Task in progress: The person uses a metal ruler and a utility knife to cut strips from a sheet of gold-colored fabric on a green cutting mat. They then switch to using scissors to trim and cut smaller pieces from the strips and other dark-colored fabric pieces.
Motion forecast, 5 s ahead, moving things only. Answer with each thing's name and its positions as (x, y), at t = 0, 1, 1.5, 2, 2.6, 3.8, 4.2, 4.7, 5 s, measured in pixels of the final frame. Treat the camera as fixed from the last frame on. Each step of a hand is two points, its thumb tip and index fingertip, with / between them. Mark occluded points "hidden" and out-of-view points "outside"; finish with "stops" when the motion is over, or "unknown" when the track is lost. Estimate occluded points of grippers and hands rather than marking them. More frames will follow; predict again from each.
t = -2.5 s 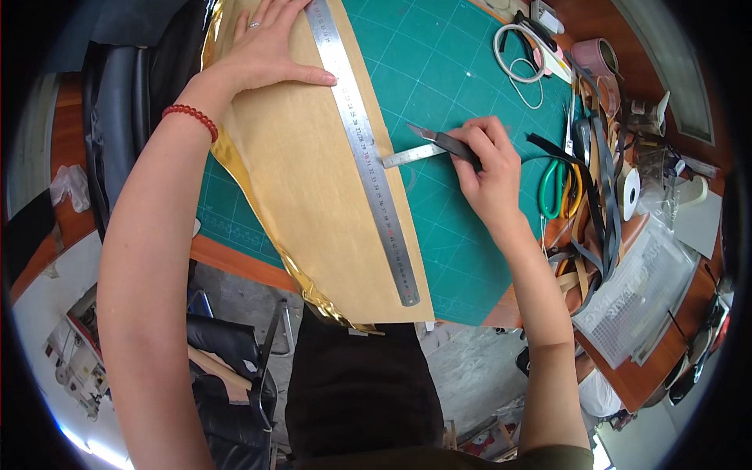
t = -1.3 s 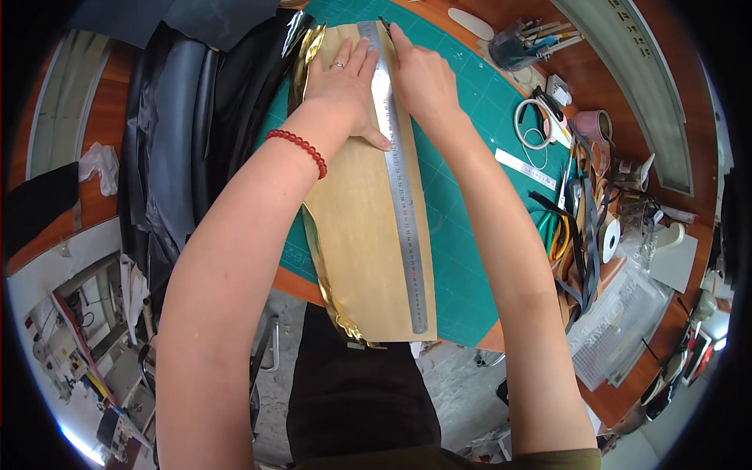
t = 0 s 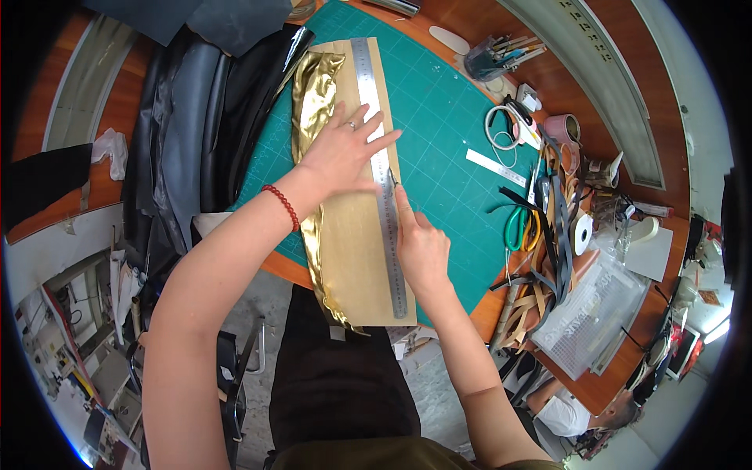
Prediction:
gold fabric sheet with tan backing: (347, 197) (346, 208) (344, 211) (338, 178) (350, 144) (348, 158) (344, 154) stops
long steel ruler: (382, 176) (374, 197) (378, 207) (372, 162) (380, 149) (378, 164) (378, 166) (377, 164) (375, 157)
short steel ruler: (496, 168) (496, 168) (496, 168) (491, 164) (503, 171) (428, 229) (434, 231) (446, 225) (456, 227)
black utility knife: (398, 194) (398, 126) (462, 207) (518, 172) (525, 184) (440, 229) (442, 235) (455, 229) (375, 269)
narrow gold fabric strip: hidden (387, 191) (436, 241) (391, 97) stops
left hand: (373, 188)/(395, 128) (367, 155)/(370, 111) (383, 163)/(389, 123) (386, 106)/(385, 63) (367, 238)/(370, 169) (371, 263)/(382, 202) (372, 265)/(388, 208) (375, 262)/(376, 197) (346, 206)/(349, 174)
right hand: (406, 225)/(402, 188) (386, 146)/(405, 138) (432, 234)/(447, 230) (507, 169)/(516, 168) (511, 187)/(510, 173) (443, 236)/(438, 223) (445, 240)/(444, 225) (457, 236)/(460, 221) (375, 270)/(395, 250)

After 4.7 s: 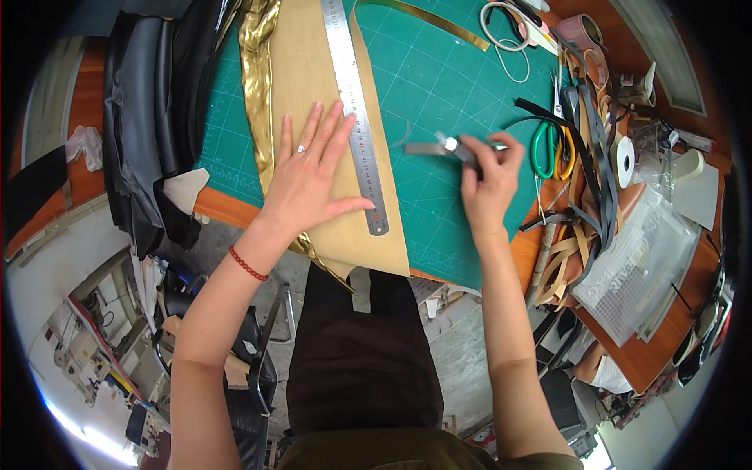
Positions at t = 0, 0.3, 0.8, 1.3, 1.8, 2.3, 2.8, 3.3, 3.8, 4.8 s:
gold fabric sheet with tan backing: (305, 76) (306, 72) (319, 75) (330, 113) (333, 120) (335, 123) (340, 126) (330, 149) (327, 143) (329, 135)
long steel ruler: (350, 82) (352, 78) (419, 88) (401, 159) (394, 159) (391, 165) (395, 164) (388, 176) (375, 184) (384, 172)
black utility knife: (465, 153) (371, 211) (489, 185) (480, 325) (465, 304) (454, 307) (460, 306) (492, 181) (421, 312) (482, 245)
left hand: (369, 203)/(354, 120) (321, 137)/(317, 98) (356, 142)/(355, 103) (334, 61)/(313, 29) (328, 68)/(335, 42) (329, 67)/(340, 42) (334, 68)/(341, 45) (360, 120)/(339, 65) (352, 103)/(338, 67) (348, 85)/(336, 47)
right hand: (470, 163)/(470, 141) (372, 213)/(393, 186) (445, 195)/(451, 185) (454, 319)/(455, 325) (447, 296)/(449, 307) (440, 299)/(441, 310) (456, 304)/(457, 299) (474, 192)/(488, 181) (411, 308)/(417, 303) (470, 239)/(477, 230)

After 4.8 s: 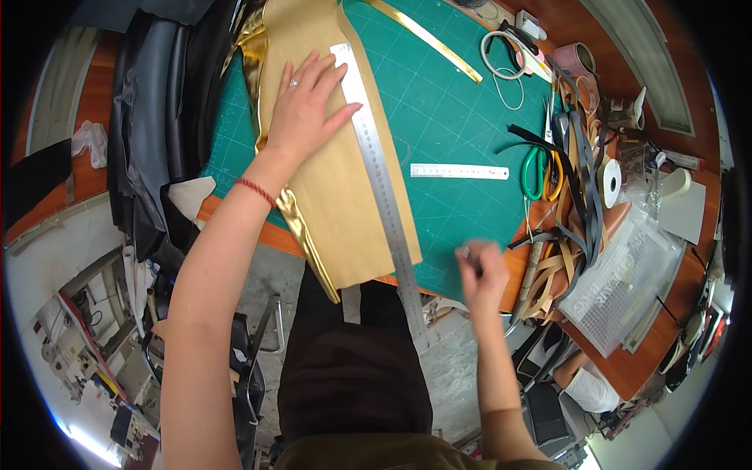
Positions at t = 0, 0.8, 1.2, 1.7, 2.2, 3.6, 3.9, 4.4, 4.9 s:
long steel ruler: (383, 190) (370, 181) (370, 178) (379, 170) (380, 172) (379, 177) (377, 178) (377, 179) (380, 184)
short steel ruler: (459, 172) (417, 97) (410, 94) (443, 147) (448, 209) (490, 176) stops
black utility knife: (472, 261) (442, 91) (435, 87) (475, 145) (465, 210) (382, 36) (388, 48) (373, 86) (396, 180)
narrow gold fabric strip: (348, 23) (348, 23) (348, 23) (348, 23) (348, 23) (364, 54) (357, 48) stops
left hand: (353, 106)/(344, 68) (358, 157)/(347, 79) (357, 155)/(345, 79) (354, 116)/(344, 46) (348, 111)/(345, 44) (366, 146)/(349, 70) stops
right hand: (461, 255)/(468, 247) (443, 99)/(442, 90) (435, 96)/(434, 86) (471, 149)/(470, 136) (467, 213)/(464, 199) (375, 50)/(384, 50) (384, 59)/(393, 50) (384, 110)/(381, 80) (410, 214)/(405, 174)

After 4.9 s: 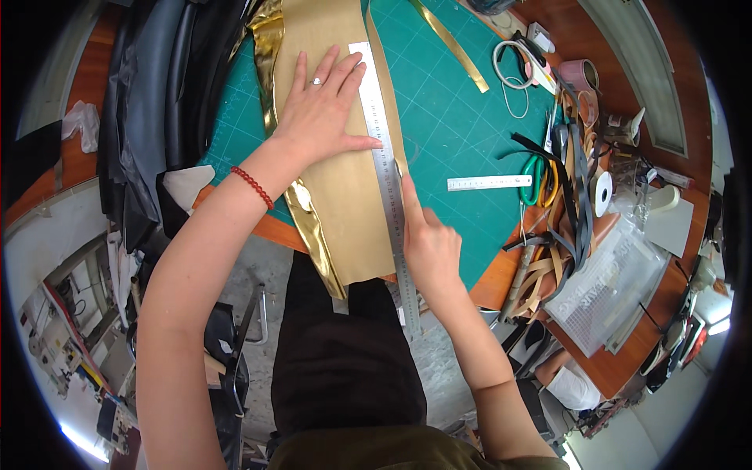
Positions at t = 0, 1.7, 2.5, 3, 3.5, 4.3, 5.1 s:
gold fabric sheet with tan backing: (341, 159) (331, 124) (338, 107) (338, 107) (338, 107) (318, 123) (365, 164)
long steel ruler: (388, 182) (391, 195) (393, 216) (393, 216) (393, 216) (372, 230) (454, 169)
black utility knife: (401, 179) (412, 294) (480, 296) (547, 311) (572, 327) (386, 304) (454, 296)
narrow gold fabric strip: (376, 41) (376, 41) (363, 56) (462, 189) (560, 212) (519, 141) (519, 141)
left hand: (371, 136)/(360, 65) (390, 230)/(410, 185) (393, 201)/(396, 192) (526, 302)/(527, 282) (581, 115)/(603, 75) (326, 130)/(319, 86) (373, 127)/(366, 80)
right hand: (412, 213)/(411, 173) (414, 310)/(418, 284) (467, 299)/(470, 295) (531, 312)/(535, 309) (572, 315)/(578, 320) (373, 312)/(376, 308) (441, 282)/(441, 284)

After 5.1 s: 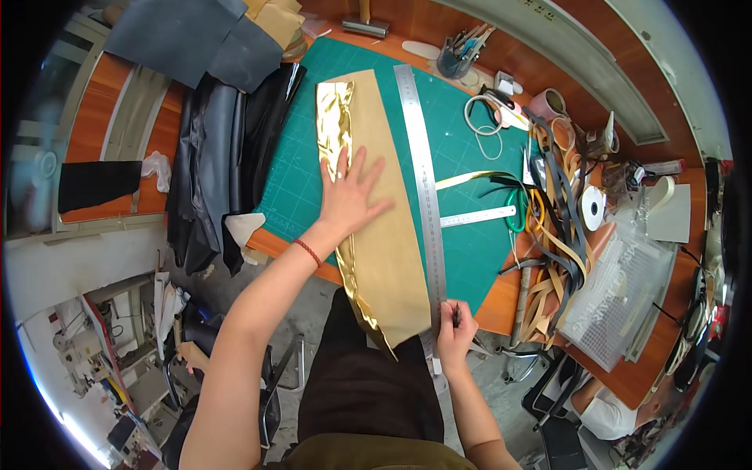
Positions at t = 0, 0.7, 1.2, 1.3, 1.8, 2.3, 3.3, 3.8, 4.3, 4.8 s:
gold fabric sheet with tan backing: (370, 211) (353, 194) (355, 194) (355, 194) (351, 186) (349, 176) (351, 176) (352, 176) (345, 178) (349, 191)
long steel ruler: (429, 206) (381, 197) (380, 195) (381, 196) (380, 193) (376, 179) (375, 180) (375, 180) (377, 178) (375, 184)
short steel ruler: (476, 216) (476, 216) (476, 216) (476, 216) (443, 189) (400, 90) (398, 90) (395, 90) (415, 162) (420, 184)
black utility knife: (456, 316) (412, 281) (433, 282) (480, 246) (476, 180) (413, 85) (410, 85) (408, 84) (432, 154) (436, 179)
left hand: (379, 186)/(370, 150) (353, 139)/(359, 118) (354, 138)/(359, 119) (357, 138)/(359, 118) (367, 158)/(356, 119) (368, 162)/(357, 120) unknown
right hand: (443, 304)/(444, 307) (404, 276)/(406, 273) (446, 282)/(440, 269) (481, 253)/(477, 237) (465, 181)/(461, 173) (419, 91)/(413, 81) (419, 93)/(414, 83) (418, 92)/(413, 82) (438, 157)/(431, 147) (441, 184)/(434, 174)

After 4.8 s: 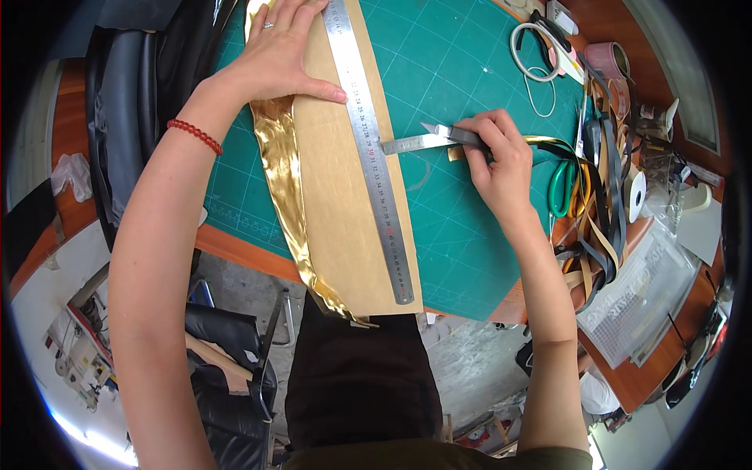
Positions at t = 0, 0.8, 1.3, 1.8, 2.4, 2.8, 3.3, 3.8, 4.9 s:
gold fabric sheet with tan backing: (329, 159) (329, 157) (327, 158) (339, 157) (338, 158) (336, 153) (325, 160) (325, 164) (311, 147)
long steel ruler: (365, 132) (365, 134) (364, 134) (377, 131) (379, 137) (373, 133) (362, 140) (360, 142) (341, 112)
short steel ruler: (437, 140) (433, 140) (433, 140) (458, 216) (418, 290) (432, 274) (455, 180) (449, 177) outside
black utility knife: (464, 136) (463, 136) (460, 137) (488, 220) (428, 279) (438, 269) (467, 174) (457, 170) outside
left hand: (337, 98)/outside (336, 98)/(316, 1) (337, 98)/outside (342, 88)/outside (340, 87)/outside (334, 78)/outside (328, 97)/outside (325, 97)/outside (334, 133)/(308, 31)
right hand: (470, 144)/(464, 130) (470, 145)/(463, 132) (467, 144)/(460, 132) (486, 223)/(485, 210) (415, 299)/(435, 279) (431, 287)/(452, 269) (469, 185)/(480, 176) (465, 186)/(473, 174) outside

